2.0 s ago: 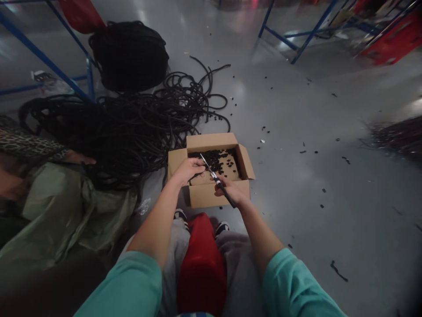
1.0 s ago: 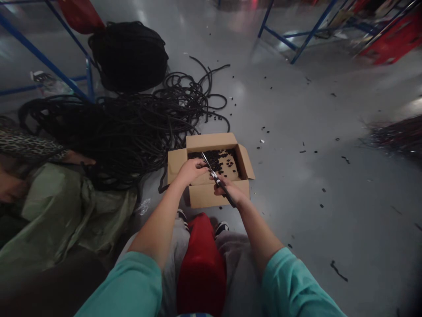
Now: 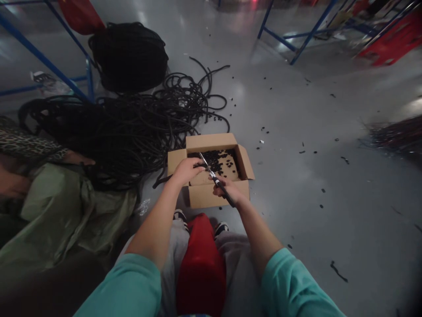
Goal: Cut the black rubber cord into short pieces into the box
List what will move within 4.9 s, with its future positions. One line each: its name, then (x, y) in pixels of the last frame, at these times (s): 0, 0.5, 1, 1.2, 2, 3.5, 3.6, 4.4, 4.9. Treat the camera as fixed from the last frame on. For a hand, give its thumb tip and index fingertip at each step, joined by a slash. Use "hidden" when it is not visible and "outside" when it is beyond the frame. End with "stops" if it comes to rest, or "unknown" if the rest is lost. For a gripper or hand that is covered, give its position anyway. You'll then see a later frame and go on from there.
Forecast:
left hand: (205, 169)/(206, 168) (205, 167)/(202, 171) (206, 163)/(201, 172) (209, 165)/(203, 173) (208, 163)/(205, 170) (200, 160)/(200, 158) (200, 160)/(199, 158) (203, 168)/(201, 165) (204, 170)/(201, 167)

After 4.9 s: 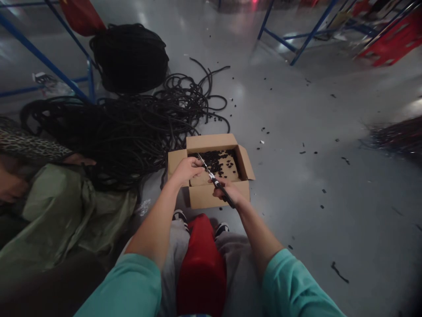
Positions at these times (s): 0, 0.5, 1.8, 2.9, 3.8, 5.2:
left hand: (204, 170)/(202, 168) (203, 167)/(201, 166) (206, 169)/(205, 168) (201, 162)/(203, 162) (205, 168)/(204, 167) (205, 168)/(204, 169)
right hand: (215, 194)/(209, 182) (213, 191)/(209, 181) (214, 190)/(209, 177) (215, 186)/(214, 175) (213, 191)/(208, 178) (213, 191)/(209, 181)

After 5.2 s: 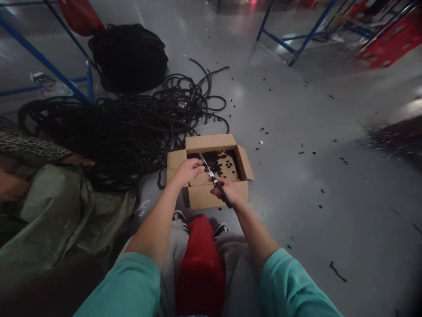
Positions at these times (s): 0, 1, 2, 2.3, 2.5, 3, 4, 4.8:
left hand: (204, 169)/(203, 169) (204, 163)/(202, 171) (200, 161)/(201, 162) (203, 167)/(202, 166) (203, 169)/(205, 169) (206, 168)/(207, 169) (202, 166)/(202, 165) (203, 164)/(202, 168)

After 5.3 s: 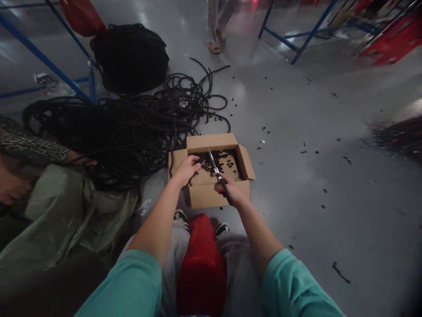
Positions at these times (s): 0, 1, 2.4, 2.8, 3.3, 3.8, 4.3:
black rubber cord: (197, 163) (199, 166) (200, 166) (200, 166) (201, 170) stops
left hand: (201, 165)/(202, 161) (206, 169)/(203, 168) (204, 170)/(208, 169) (203, 168)/(207, 167) (206, 165)/(204, 172) (206, 164)/(205, 170) (209, 165)/(207, 170)

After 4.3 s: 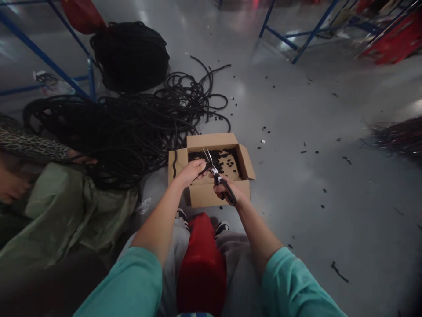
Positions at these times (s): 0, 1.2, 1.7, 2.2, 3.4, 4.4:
black rubber cord: (203, 169) (199, 166) (202, 168) (197, 159) (199, 164) (200, 165)
left hand: (209, 164)/(207, 169) (204, 161)/(203, 167) (206, 165)/(206, 169) (201, 164)/(202, 156) (207, 168)/(204, 167) (206, 169)/(208, 168)

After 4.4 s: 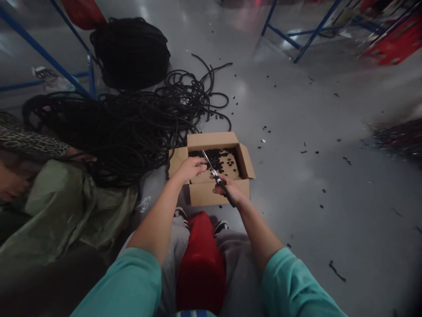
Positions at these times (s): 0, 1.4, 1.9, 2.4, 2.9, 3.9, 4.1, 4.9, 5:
left hand: (207, 168)/(209, 167) (208, 163)/(205, 168) (208, 164)/(208, 170) (209, 163)/(208, 169) (204, 159)/(204, 164) (204, 161)/(204, 166) (203, 160)/(205, 163) (206, 167)/(204, 163) (206, 167)/(204, 163)

